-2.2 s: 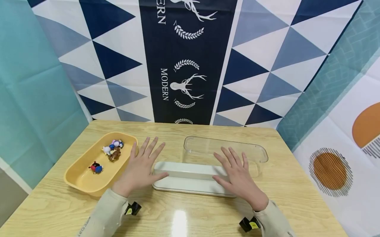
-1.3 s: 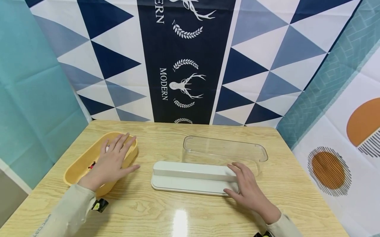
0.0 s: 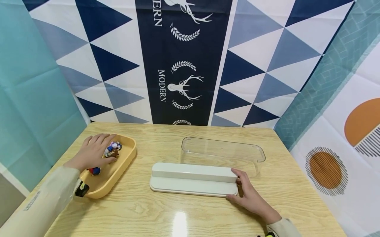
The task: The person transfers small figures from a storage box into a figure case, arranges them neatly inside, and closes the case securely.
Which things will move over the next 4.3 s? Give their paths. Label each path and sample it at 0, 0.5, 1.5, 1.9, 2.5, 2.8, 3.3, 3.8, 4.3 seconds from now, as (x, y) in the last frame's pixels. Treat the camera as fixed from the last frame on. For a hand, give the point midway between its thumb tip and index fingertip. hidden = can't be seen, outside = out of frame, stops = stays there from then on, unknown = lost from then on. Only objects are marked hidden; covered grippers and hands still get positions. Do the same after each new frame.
brown owl figure: (115, 155) (115, 155) (115, 156) (113, 147) (116, 134) (119, 132) (134, 135) (151, 142) (163, 149)
left hand: (122, 147) (121, 153) (125, 157) (123, 146) (125, 132) (130, 130) (143, 134) (159, 142) (171, 148)

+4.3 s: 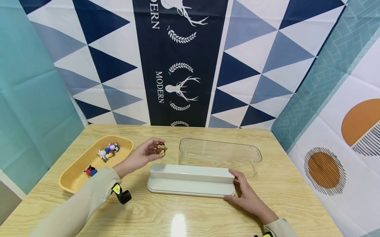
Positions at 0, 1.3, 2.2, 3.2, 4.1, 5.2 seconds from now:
brown owl figure: (160, 149) (191, 170) (205, 181) (212, 186) stops
left hand: (169, 149) (198, 170) (214, 183) (221, 186) (216, 185) (211, 185)

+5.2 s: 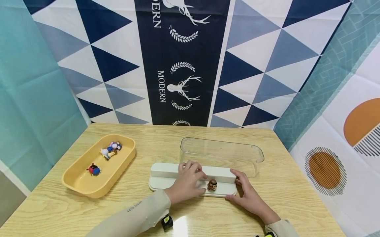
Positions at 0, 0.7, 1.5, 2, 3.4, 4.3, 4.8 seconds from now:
Doraemon figure with black and red hat: (94, 170) (94, 170) (94, 170) (94, 170) (94, 170) (94, 170) (99, 162)
left hand: (212, 184) (197, 182) (172, 174) (153, 161) (111, 150) (111, 162) unknown

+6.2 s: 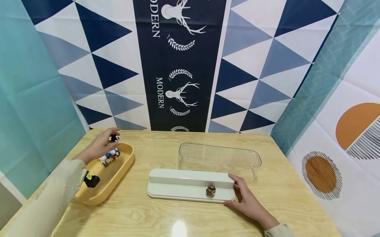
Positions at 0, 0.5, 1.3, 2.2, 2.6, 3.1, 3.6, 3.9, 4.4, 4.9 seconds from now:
Doraemon figure with black and red hat: (115, 138) (127, 135) (148, 138) (170, 150) (176, 157) (182, 163) (188, 171) (193, 180) (194, 187) (196, 190)
left hand: (126, 136) (135, 131) (155, 136) (178, 150) (183, 157) (189, 164) (195, 173) (200, 181) (202, 189) (203, 191)

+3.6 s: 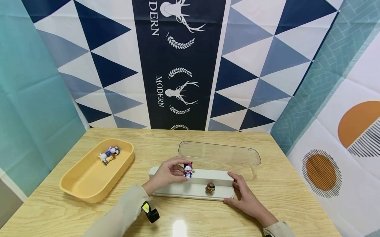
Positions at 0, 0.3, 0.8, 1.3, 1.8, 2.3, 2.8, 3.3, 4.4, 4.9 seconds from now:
Doraemon figure with black and red hat: (188, 170) (192, 179) (194, 186) (195, 189) (195, 188) (195, 189) (197, 186) stops
left hand: (195, 171) (200, 180) (201, 188) (202, 190) (203, 191) (203, 190) (204, 189) (204, 188) (200, 187) (184, 175)

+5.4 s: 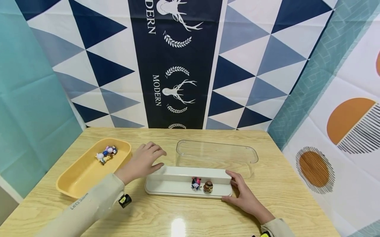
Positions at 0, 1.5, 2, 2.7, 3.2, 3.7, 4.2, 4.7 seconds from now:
small brown-haired figure: (107, 158) (107, 158) hidden hidden hidden (109, 146) (110, 142) (112, 139)
left hand: (171, 160) (125, 137) (117, 150) (116, 156) (117, 157) (116, 147) (118, 143) (118, 138)

